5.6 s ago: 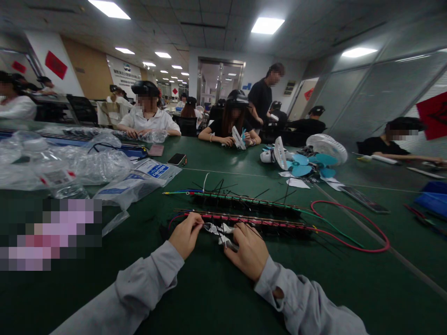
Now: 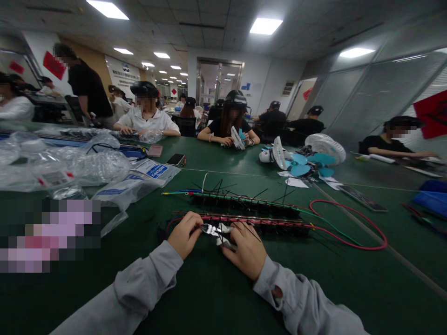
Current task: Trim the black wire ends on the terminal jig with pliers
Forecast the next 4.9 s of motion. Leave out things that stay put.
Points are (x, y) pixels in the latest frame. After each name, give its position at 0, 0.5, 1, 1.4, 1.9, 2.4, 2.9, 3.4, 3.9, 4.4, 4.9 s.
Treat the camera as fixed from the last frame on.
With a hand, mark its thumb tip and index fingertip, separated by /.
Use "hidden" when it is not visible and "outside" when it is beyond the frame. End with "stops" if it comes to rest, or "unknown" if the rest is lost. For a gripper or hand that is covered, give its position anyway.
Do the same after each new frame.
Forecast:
right hand: (225, 244)/(230, 241) (225, 244)/(230, 241) (225, 245)/(230, 241) (225, 246)/(229, 240) (225, 244)/(228, 228) (224, 245)/(227, 227) (225, 244)/(227, 228) (225, 244)/(227, 229) (225, 244)/(229, 234) stops

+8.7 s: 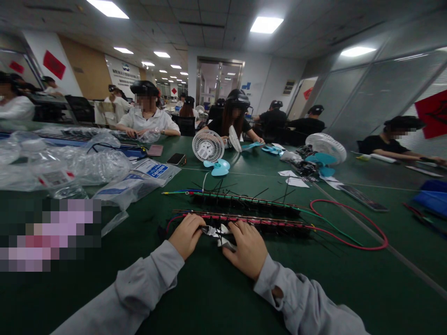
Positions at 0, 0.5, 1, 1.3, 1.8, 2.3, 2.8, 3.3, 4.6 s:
right hand: (226, 244)/(228, 226) (225, 245)/(227, 226) (227, 244)/(230, 234) stops

